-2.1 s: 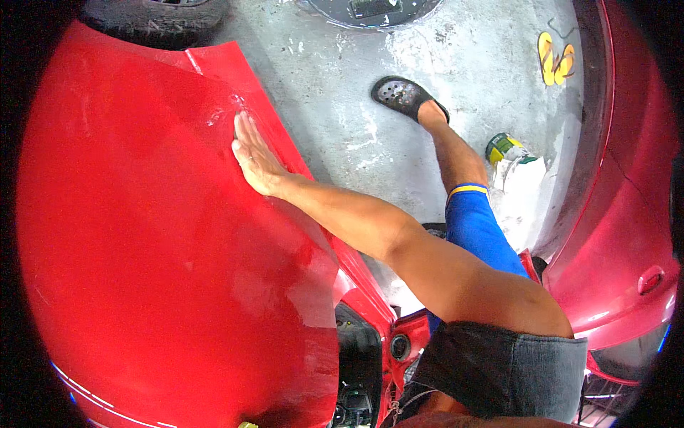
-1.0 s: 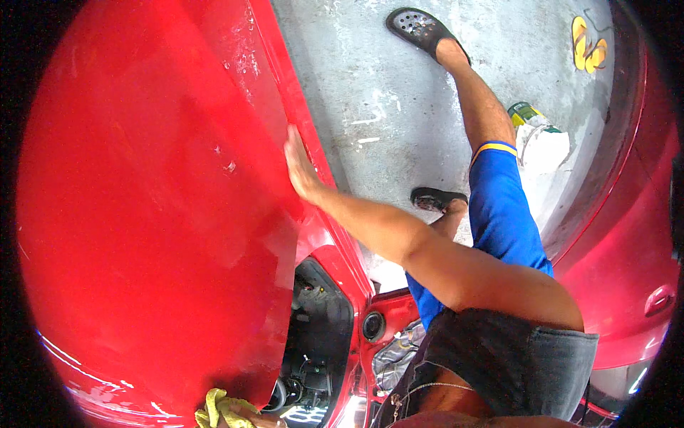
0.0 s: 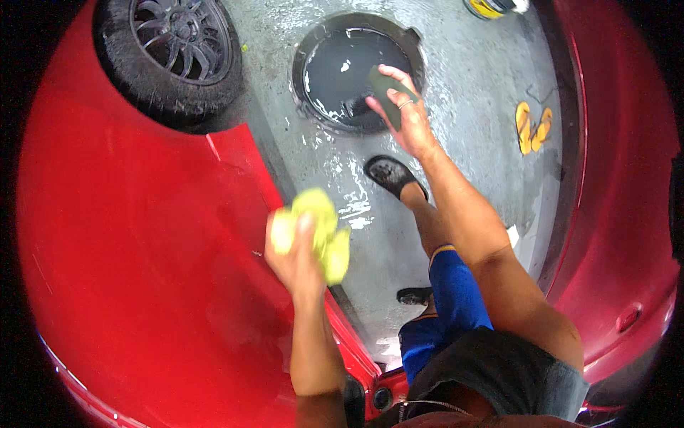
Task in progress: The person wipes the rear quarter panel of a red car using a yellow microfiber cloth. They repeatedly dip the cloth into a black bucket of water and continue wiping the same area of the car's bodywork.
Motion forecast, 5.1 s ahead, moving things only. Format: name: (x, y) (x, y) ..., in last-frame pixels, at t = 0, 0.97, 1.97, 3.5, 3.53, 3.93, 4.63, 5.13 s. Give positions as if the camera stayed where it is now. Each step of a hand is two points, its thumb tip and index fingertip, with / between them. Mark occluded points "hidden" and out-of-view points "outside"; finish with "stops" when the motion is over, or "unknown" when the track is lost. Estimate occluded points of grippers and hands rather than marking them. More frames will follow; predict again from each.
yellow microfiber cloth: (316, 233) (354, 86) hidden hidden hidden hidden hidden hidden
dark gray sanding pad: (387, 94) hidden hidden hidden hidden hidden outside outside
left hand: (304, 215)/(296, 214) (354, 111)/(349, 77) unknown
right hand: (388, 93)/(381, 70) (383, 66)/(377, 49) unknown

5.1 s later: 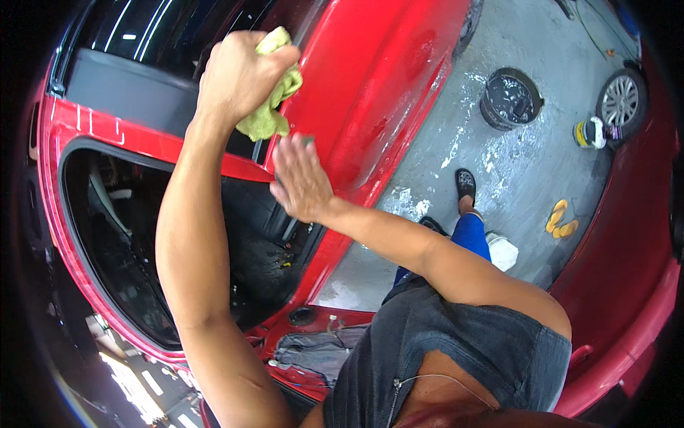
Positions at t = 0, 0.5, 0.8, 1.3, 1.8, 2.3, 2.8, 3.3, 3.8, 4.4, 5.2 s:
yellow microfiber cloth: (274, 94) (267, 122) (270, 113) (269, 100) (285, 97) (316, 39) (312, 38) (284, 121) (288, 113) (263, 143) (280, 140)
dark gray sanding pad: (308, 141) hidden hidden hidden hidden hidden hidden (333, 160) hidden hidden (359, 160)
left hand: (283, 56)/(270, 64) (271, 88)/(269, 96) (274, 80)/(271, 85) (265, 68)/(267, 70) (284, 63)/(290, 68) (312, 11)/(316, 15) (310, 12)/(308, 16) (275, 89)/(279, 85) (269, 81)/(274, 74) (244, 116)/(242, 111) (279, 114)/(267, 115)
right hand: (272, 176)/(278, 136) (307, 108)/(333, 77) (289, 170)/(308, 133) (266, 180)/(276, 140) (321, 129)/(348, 102) (392, 16)/outside (385, 14)/(403, 1) (322, 175)/(341, 146) (401, 25)/(421, 21) (351, 143)/(362, 147) (374, 152)/(376, 158)

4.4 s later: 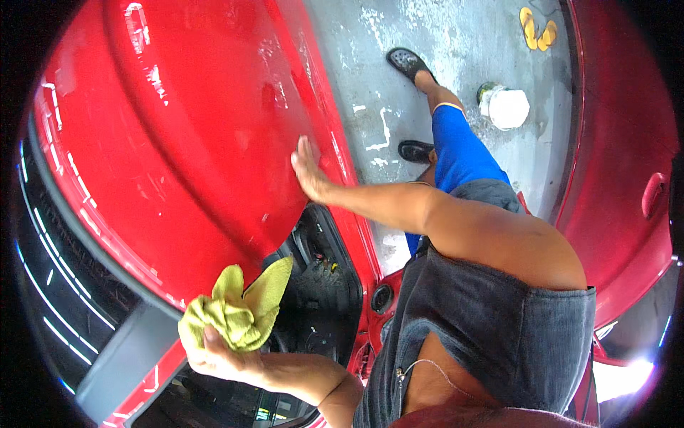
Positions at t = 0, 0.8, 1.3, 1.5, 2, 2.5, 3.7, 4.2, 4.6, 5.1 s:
yellow microfiber cloth: (239, 310) (248, 296) (268, 250) (289, 239) (289, 246) (277, 199) hidden outside outside hidden
dark gray sanding pad: hidden (309, 141) (312, 130) (313, 125) (316, 114) outside hidden outside hidden hidden
left hand: (199, 327)/(186, 308) (215, 289)/(205, 281) (226, 241)/(221, 246) (234, 234)/(228, 241) (258, 259)/(248, 255) (301, 195)/(225, 174) outside outside outside unknown
right hand: (291, 153)/(302, 137) (314, 121)/(320, 121) (277, 11)/(283, 5) (295, 48)/(301, 43) (320, 100)/(318, 99) outside outside outside outside (98, 121)/(65, 67)

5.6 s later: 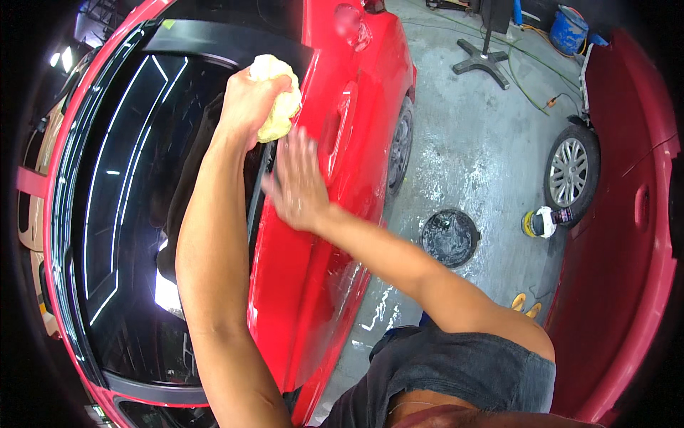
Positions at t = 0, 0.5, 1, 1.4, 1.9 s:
yellow microfiber cloth: (279, 98) (292, 44) (297, 41) (295, 49) (283, 122)
left hand: (290, 84)/(287, 77) (303, 26)/(302, 24) (310, 26)/(309, 24) (302, 33)/(300, 35) (289, 99)/(277, 98)
right hand: (270, 177)/(291, 137) (294, 90)/(316, 64) (297, 76)/(325, 58) (298, 76)/(325, 54) (289, 119)/(311, 85)

